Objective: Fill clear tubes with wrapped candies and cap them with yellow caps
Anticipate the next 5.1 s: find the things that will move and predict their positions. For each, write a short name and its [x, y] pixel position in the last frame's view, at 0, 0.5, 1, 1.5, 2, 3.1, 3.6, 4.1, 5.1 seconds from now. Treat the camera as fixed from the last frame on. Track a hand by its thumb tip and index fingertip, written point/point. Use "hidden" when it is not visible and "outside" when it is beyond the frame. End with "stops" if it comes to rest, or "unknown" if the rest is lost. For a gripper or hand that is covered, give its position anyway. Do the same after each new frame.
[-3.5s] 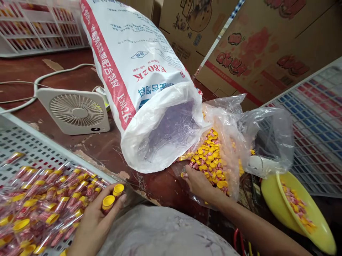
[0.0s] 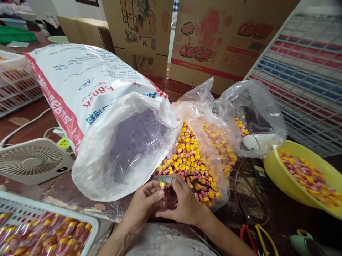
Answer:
bunch of yellow-capped candy tubes: [163, 193] [142, 184] [162, 181] [159, 189] [147, 157] [160, 190] hidden hidden hidden
left hand: [166, 191]/[164, 187] [151, 184]/[151, 184] [164, 181]/[168, 174] [173, 188]/[172, 187] [147, 160]/[149, 158] [173, 193]/[173, 193] unknown
right hand: [154, 217]/[163, 184] [191, 189]/[193, 186] [194, 182]/[196, 182] [163, 207]/[168, 182] [190, 183]/[191, 182] [163, 208]/[170, 183] [184, 192]/[187, 187] [186, 187]/[184, 185] [150, 213]/[156, 187]

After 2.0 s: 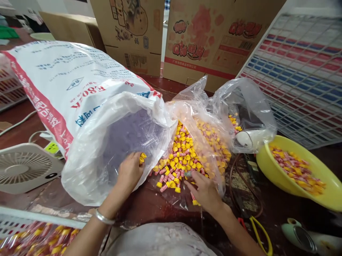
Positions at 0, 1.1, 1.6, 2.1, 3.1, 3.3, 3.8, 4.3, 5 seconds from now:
bunch of yellow-capped candy tubes: [142, 159] [155, 191] hidden hidden hidden hidden hidden hidden hidden
bunch of yellow-capped candy tubes: hidden hidden hidden hidden [154, 192] [152, 196] [123, 184] [149, 199] [153, 192]
pink candy with yellow cap: hidden hidden hidden hidden hidden hidden hidden [168, 188] [159, 191]
left hand: [142, 161]/[144, 159] [169, 193]/[169, 193] unknown
right hand: [186, 182]/[188, 181] [159, 209]/[165, 183] [180, 191]/[183, 185] [183, 185]/[181, 184] [146, 215]/[151, 188] [146, 220]/[150, 187] [174, 192]/[172, 189] [174, 188]/[178, 188] [153, 215]/[157, 189]

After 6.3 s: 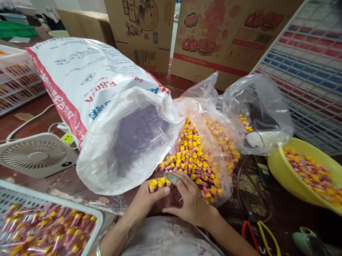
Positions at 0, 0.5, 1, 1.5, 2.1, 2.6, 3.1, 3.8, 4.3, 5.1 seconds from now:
bunch of yellow-capped candy tubes: [158, 185] [106, 211] hidden hidden hidden hidden hidden hidden hidden hidden
bunch of yellow-capped candy tubes: hidden hidden hidden hidden [163, 187] [143, 180] [129, 174] [153, 185] [148, 181] [138, 176]
pink candy with yellow cap: hidden hidden hidden hidden hidden hidden [176, 182] [165, 184] hidden hidden
left hand: [171, 188]/[171, 187] [130, 211]/[127, 207] unknown
right hand: [162, 209]/[168, 180] [174, 192]/[178, 173] [175, 185]/[172, 188] [176, 182]/[177, 179] [155, 203]/[159, 181] [181, 179]/[181, 181] [176, 179]/[179, 180] [156, 201]/[161, 179] [192, 172]/[192, 174] [186, 178]/[184, 179]

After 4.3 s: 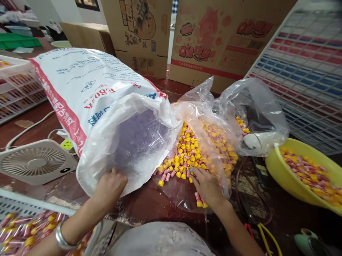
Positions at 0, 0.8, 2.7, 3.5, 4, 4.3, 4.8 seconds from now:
bunch of yellow-capped candy tubes: [146, 185] [136, 180] hidden hidden hidden hidden hidden
bunch of yellow-capped candy tubes: hidden hidden hidden [161, 175] [164, 182] [149, 166] [143, 168]
left hand: [118, 178]/[122, 184] [152, 179]/[151, 172] unknown
right hand: [191, 175]/[191, 177] [183, 180]/[182, 182] [188, 169]/[189, 167] [179, 167]/[180, 162] [156, 196]/[159, 177] [180, 179]/[182, 164] [180, 175]/[178, 175]

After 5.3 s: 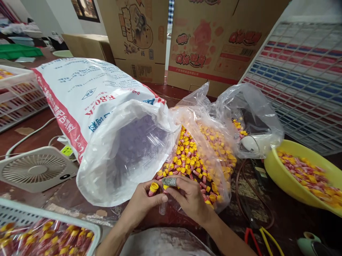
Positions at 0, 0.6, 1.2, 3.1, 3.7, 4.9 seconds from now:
bunch of yellow-capped candy tubes: [153, 189] [137, 180] hidden hidden hidden hidden
pink candy with yellow cap: [166, 188] [141, 180] hidden hidden hidden hidden
left hand: [170, 196]/[164, 194] [141, 185]/[140, 183] [120, 177]/[124, 180] [88, 196]/[95, 186] [151, 191]/[153, 184] [124, 174]/[130, 175]
right hand: [165, 192]/[163, 187] [170, 196]/[172, 172] [181, 184]/[180, 183] [184, 182]/[179, 177] [172, 182]/[173, 174] [182, 176]/[180, 177]

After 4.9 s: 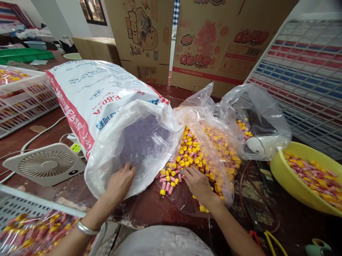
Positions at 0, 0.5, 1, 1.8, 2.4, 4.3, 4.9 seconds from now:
bunch of yellow-capped candy tubes: hidden [150, 191] [153, 187] [151, 190] [142, 189] hidden hidden
pink candy with yellow cap: hidden [165, 187] [158, 187] hidden hidden hidden hidden
left hand: [129, 171]/[134, 173] [167, 195]/[167, 194] [162, 194]/[162, 189] [161, 198]/[158, 198] [159, 187]/[156, 179] [124, 181]/[126, 178] [148, 185]/[148, 178]
right hand: [186, 175]/[183, 177] [165, 189]/[164, 184] [158, 218]/[159, 183] [184, 179]/[185, 185] [177, 180]/[178, 181] [186, 172]/[189, 174] [180, 177]/[180, 173]

